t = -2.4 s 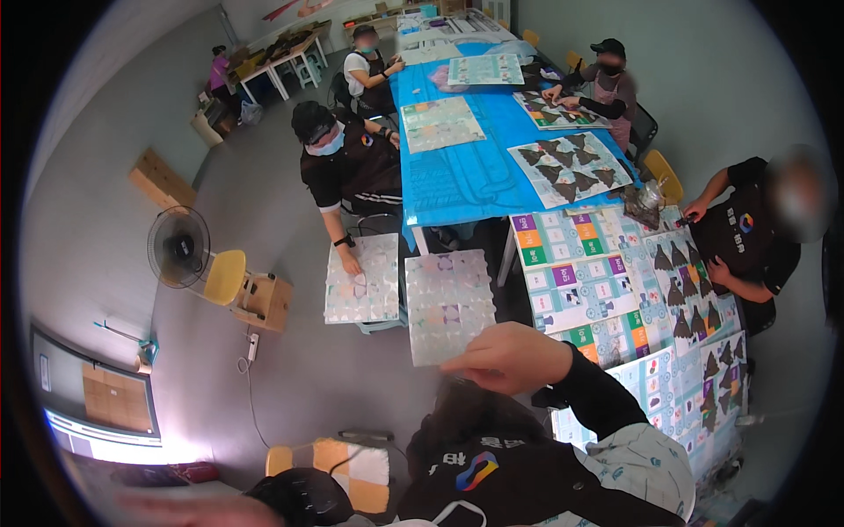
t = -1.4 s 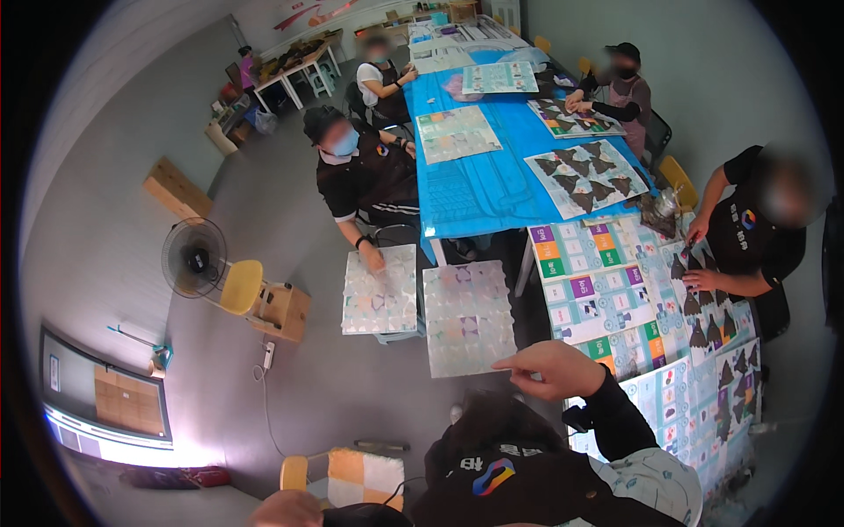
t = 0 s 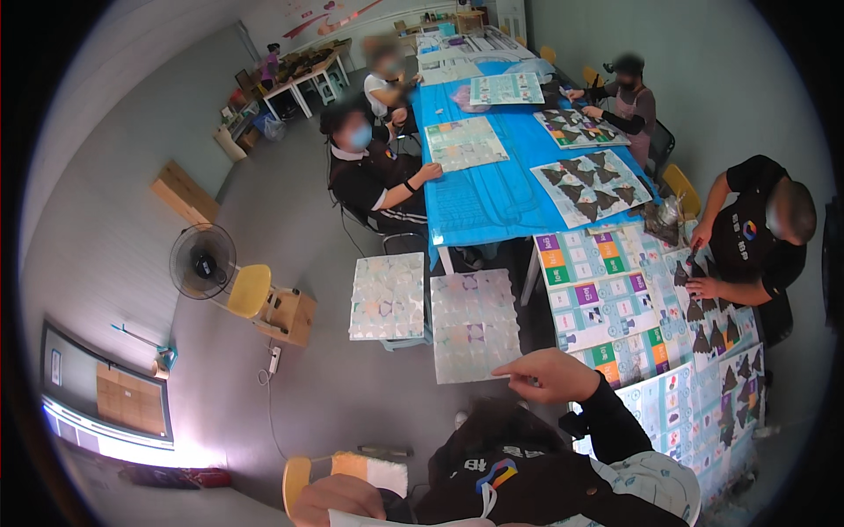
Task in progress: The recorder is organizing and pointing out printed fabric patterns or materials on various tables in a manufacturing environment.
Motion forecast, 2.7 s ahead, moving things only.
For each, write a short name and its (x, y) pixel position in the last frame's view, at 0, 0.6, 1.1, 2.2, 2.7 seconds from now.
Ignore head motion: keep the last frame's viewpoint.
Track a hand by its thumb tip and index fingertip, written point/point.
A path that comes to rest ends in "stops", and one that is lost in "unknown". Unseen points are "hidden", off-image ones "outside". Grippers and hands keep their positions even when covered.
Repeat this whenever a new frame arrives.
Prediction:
left hand: outside outside (339, 525)/(340, 519) outside outside
right hand: (518, 385)/(500, 375) (584, 310)/(537, 274) (509, 374)/(530, 338) unknown

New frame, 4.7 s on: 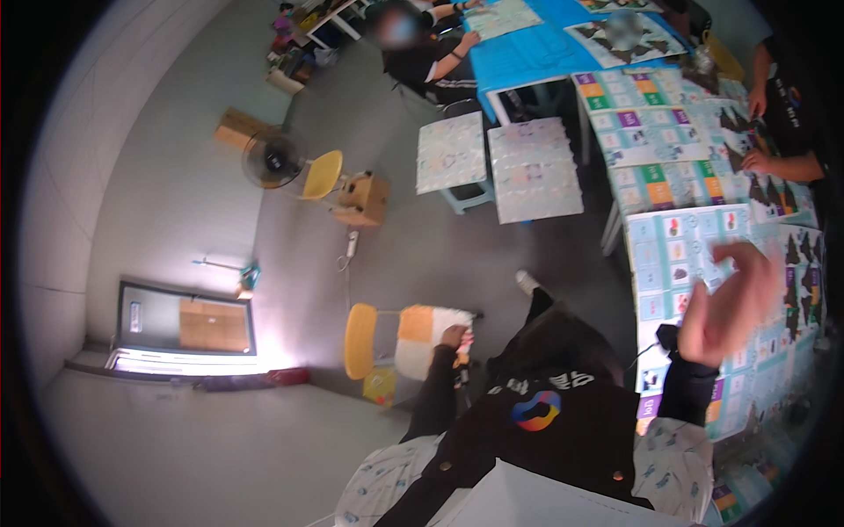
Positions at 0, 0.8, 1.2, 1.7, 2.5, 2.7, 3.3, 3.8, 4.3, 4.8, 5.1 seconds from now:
left hand: (464, 328)/(467, 327) (482, 352)/(483, 356) (490, 340)/(490, 344) (488, 350)/(489, 354) (495, 342)/(493, 348) stops
right hand: (697, 269)/(718, 226) (636, 323)/(651, 324) (636, 325)/(651, 327) stops

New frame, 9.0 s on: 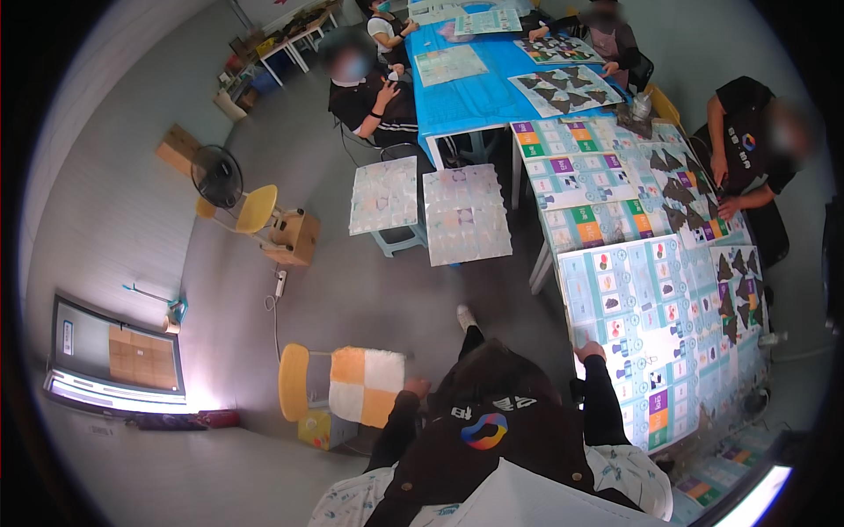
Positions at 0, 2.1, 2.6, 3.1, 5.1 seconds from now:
left hand: (426, 380)/(424, 376) outside (313, 526)/(332, 504) (213, 484)/(219, 460) (425, 401)/(422, 406)

